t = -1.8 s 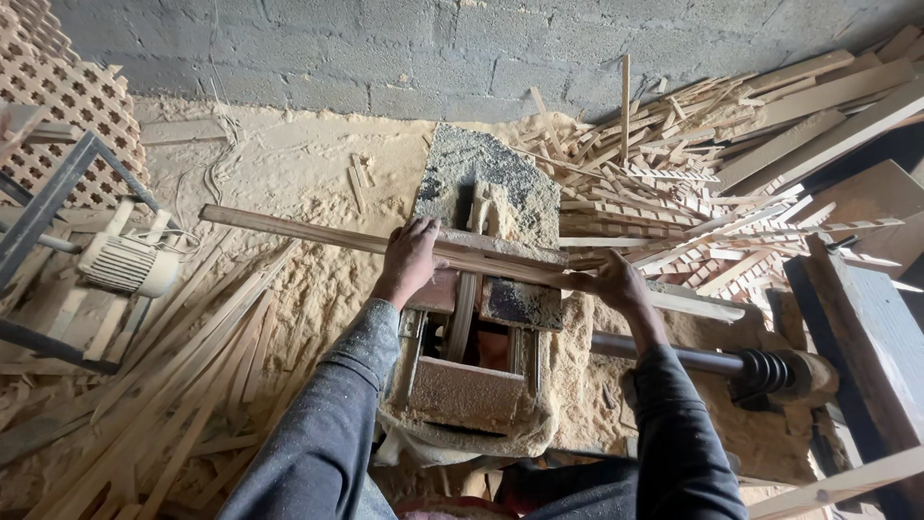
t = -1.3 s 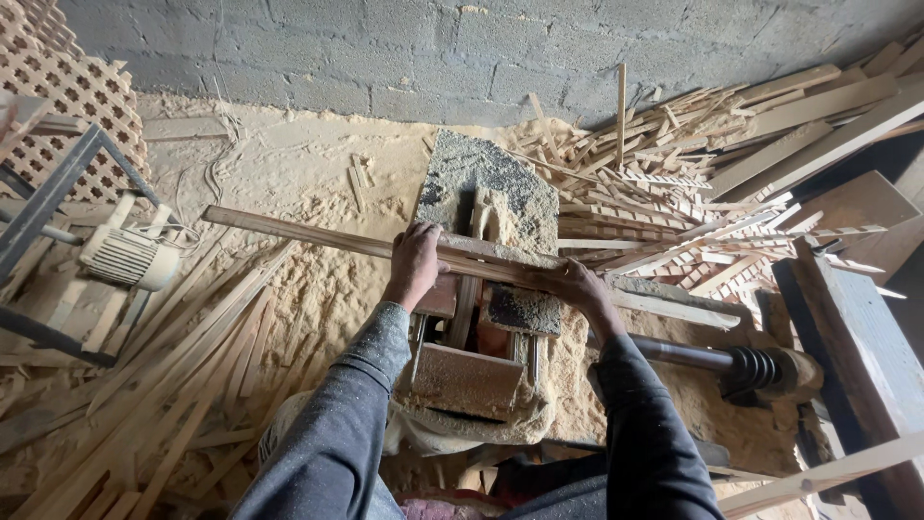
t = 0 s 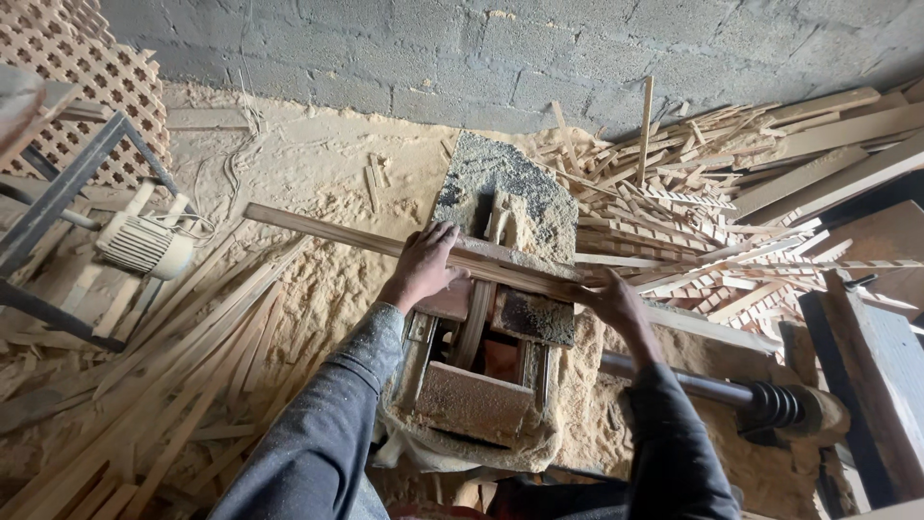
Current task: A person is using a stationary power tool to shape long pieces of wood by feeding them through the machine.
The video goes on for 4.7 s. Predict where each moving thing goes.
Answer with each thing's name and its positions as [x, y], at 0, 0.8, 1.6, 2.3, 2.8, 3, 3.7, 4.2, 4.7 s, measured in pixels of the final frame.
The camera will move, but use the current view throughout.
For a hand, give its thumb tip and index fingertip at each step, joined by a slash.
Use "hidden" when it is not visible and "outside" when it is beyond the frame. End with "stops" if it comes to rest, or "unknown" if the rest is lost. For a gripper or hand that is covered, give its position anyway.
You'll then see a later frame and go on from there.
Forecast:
notched wooden strip: [508, 274] [517, 293] [513, 327] [553, 285] [554, 298] [555, 305] [547, 339] [559, 291] [583, 300]
sliding saw carriage with wooden fence: [494, 299] [490, 315] [487, 347] [491, 296] [490, 309] [487, 316] [485, 350] [490, 297] [492, 300]
left hand: [467, 272]/[459, 228] [463, 286]/[455, 248] [455, 316]/[447, 274] [460, 268]/[456, 229] [459, 280]/[455, 241] [457, 285]/[453, 246] [450, 319]/[446, 278] [462, 271]/[455, 231] [459, 271]/[454, 231]
right hand: [560, 291]/[586, 281] [548, 304]/[571, 305] [555, 335]/[568, 305] [571, 288]/[592, 268] [540, 298]/[566, 302] [538, 302]/[568, 307] [543, 334]/[565, 331] [547, 287]/[569, 283] [551, 296]/[571, 281]

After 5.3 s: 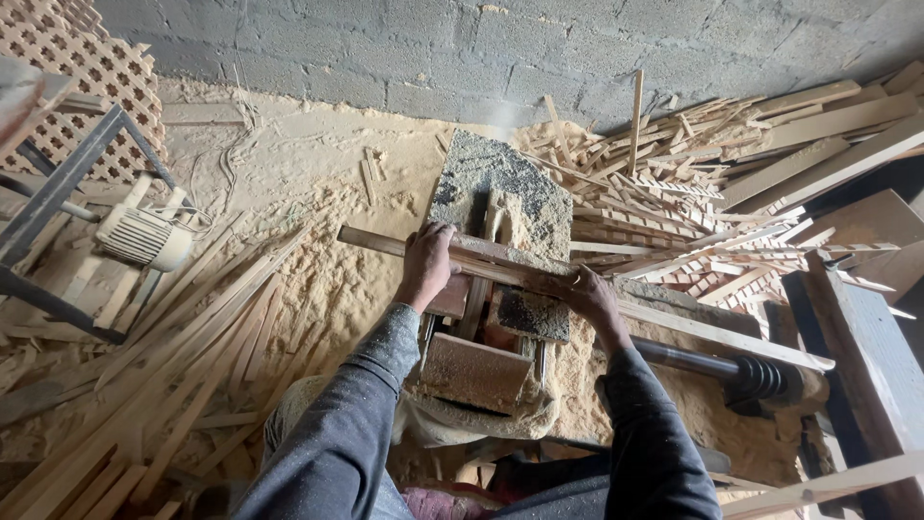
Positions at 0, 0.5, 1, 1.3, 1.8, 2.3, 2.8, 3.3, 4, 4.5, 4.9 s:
notched wooden strip: [582, 295] [579, 325] [589, 279] [612, 284] [616, 292] [614, 312] [618, 329] [619, 284] [639, 282] [652, 293] [655, 311]
sliding saw carriage with wooden fence: [489, 298] [487, 326] [490, 280] [492, 277] [492, 285] [486, 304] [486, 321] [494, 276] [495, 273] [494, 277] [489, 294]
left hand: [459, 268]/[454, 232] [454, 298]/[449, 259] [462, 255]/[456, 216] [459, 251]/[456, 212] [458, 258]/[455, 218] [454, 274]/[452, 236] [451, 293]/[448, 251] [461, 250]/[459, 213] [462, 252]/[460, 210] [460, 251]/[457, 214] [456, 264]/[454, 226]
right hand: [543, 284]/[567, 287] [550, 315]/[566, 313] [547, 266]/[567, 260] [569, 262]/[591, 249] [535, 270]/[562, 276] [535, 290]/[564, 295] [542, 305]/[565, 306] [540, 260]/[565, 259] [556, 263]/[579, 251] [544, 268]/[564, 258] [538, 279]/[567, 281]

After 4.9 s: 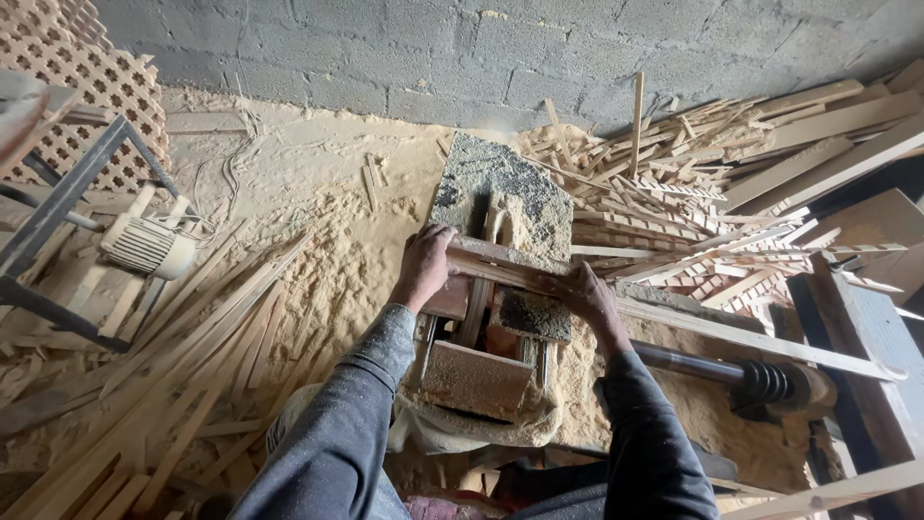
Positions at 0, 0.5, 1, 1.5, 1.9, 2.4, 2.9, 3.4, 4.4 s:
notched wooden strip: [658, 315] [664, 342] [664, 316] [667, 305] [670, 314] [680, 332] [688, 348] [691, 387] [739, 351]
sliding saw carriage with wooden fence: [491, 299] [490, 324] [491, 294] [494, 278] [490, 290] [485, 310] [486, 328] [492, 310] [492, 310]
left hand: [458, 269]/[455, 231] [452, 295]/[450, 255] [457, 268]/[454, 230] [463, 252]/[458, 217] [461, 260]/[455, 226] [457, 279]/[450, 243] [456, 293]/[449, 256] [453, 344]/[454, 326] [504, 511]/[508, 511]
right hand: [539, 283]/[569, 285] [541, 306]/[563, 302] [543, 277]/[565, 274] [564, 268]/[589, 253] [538, 271]/[565, 275] [537, 292]/[565, 290] [549, 316]/[574, 288] [600, 375]/[633, 360] [692, 438]/[685, 406]

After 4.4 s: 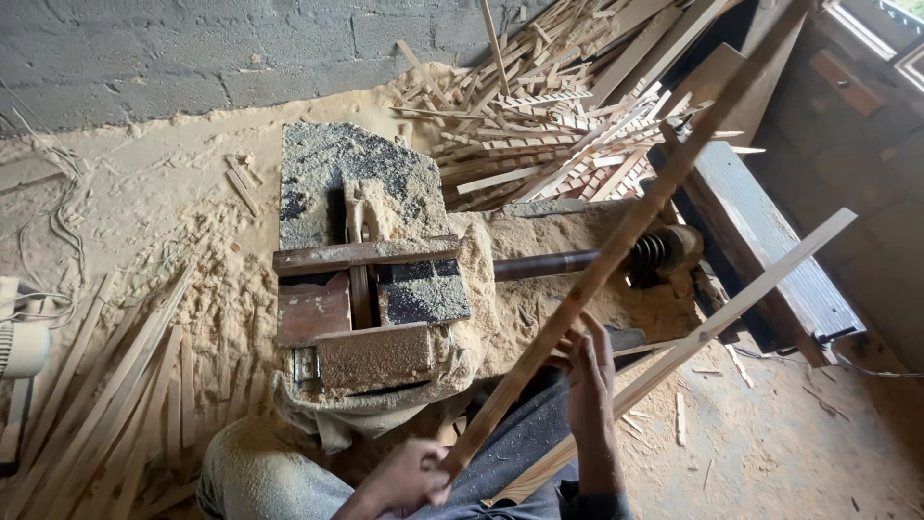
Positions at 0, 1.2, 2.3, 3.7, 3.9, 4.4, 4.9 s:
notched wooden strip: [624, 238] [556, 108] stops
long knotty wooden strip: [686, 347] [564, 272] [107, 325] [105, 256] [87, 245] [35, 264] [53, 308]
sliding saw carriage with wooden fence: [371, 290] [371, 290] [384, 294] [382, 248] stops
left hand: [451, 469]/[456, 466] [476, 417]/[476, 379] [159, 312]/[134, 304] [192, 247]/[168, 247] [146, 249]/[116, 239] [126, 243]/[75, 242] [155, 276]/[122, 277]
right hand: [584, 340]/[576, 311] [545, 319]/[563, 296] [445, 253]/[439, 231] [420, 217]/[424, 196] [421, 218]/[424, 198] [415, 220]/[423, 199] [412, 221]/[422, 199]

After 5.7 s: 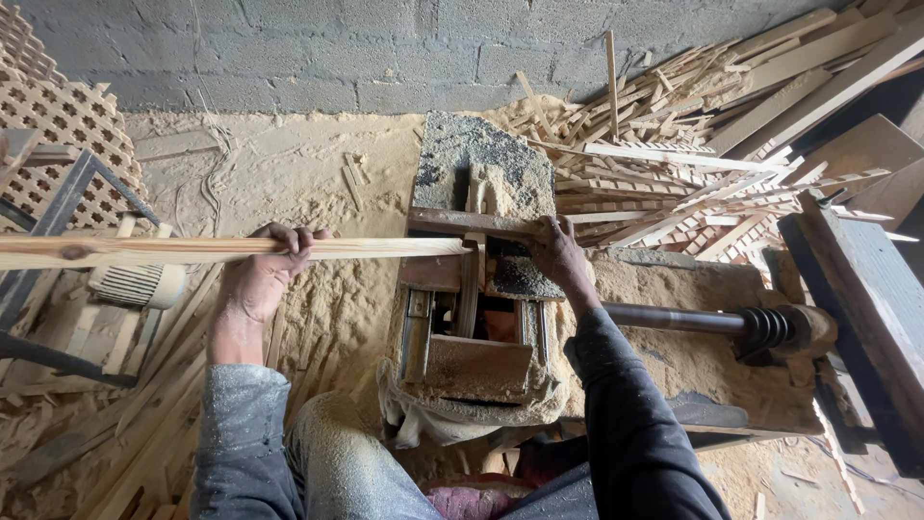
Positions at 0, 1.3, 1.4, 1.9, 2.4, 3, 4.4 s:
long knotty wooden strip: [231, 250] [259, 215] [264, 213] [271, 219] [256, 227] [253, 265] [321, 228]
sliding saw carriage with wooden fence: [481, 263] [481, 259] [481, 261] [480, 263] [479, 271] [476, 306] [478, 268]
left hand: [315, 247]/[294, 244] [344, 217]/[329, 229] [349, 215]/[334, 227] [430, 234]/[412, 225] [442, 253]/[432, 215] [442, 289]/[430, 249] [441, 241]/[439, 214]
right hand: [523, 239]/[536, 222] [528, 239]/[531, 217] [518, 242]/[531, 223] [512, 242]/[529, 223] [510, 246]/[530, 230] [513, 281]/[535, 263] [518, 248]/[556, 226]

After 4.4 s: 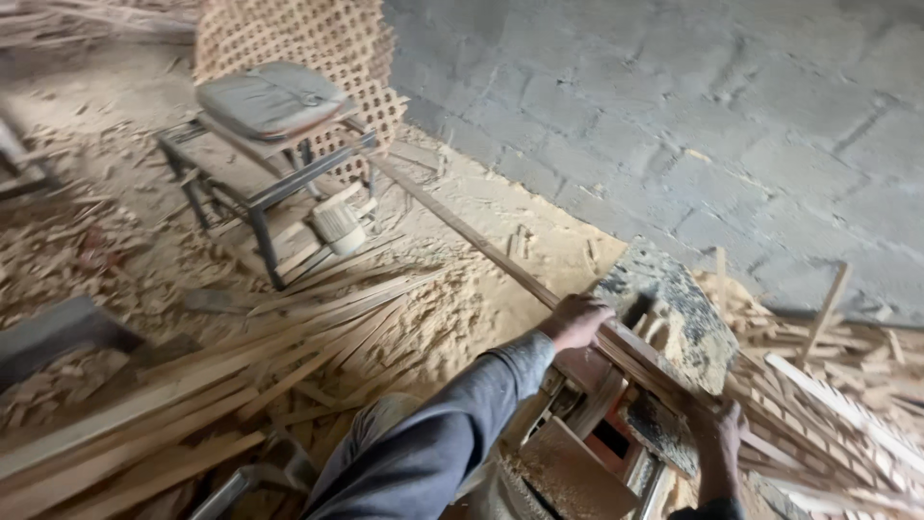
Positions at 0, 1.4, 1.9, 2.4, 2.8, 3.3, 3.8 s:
long knotty wooden strip: [513, 270] [529, 275] [542, 298] [546, 310] [524, 318] [528, 281] [525, 271]
sliding saw carriage with wooden fence: [621, 387] [638, 384] [632, 391] [633, 404] [626, 425] [622, 386] [627, 383]
left hand: [598, 342]/[611, 319] [554, 302]/[555, 284] [604, 350]/[612, 317] [600, 363]/[608, 335] [588, 365]/[597, 352] [595, 341]/[612, 308] [599, 341]/[608, 307]

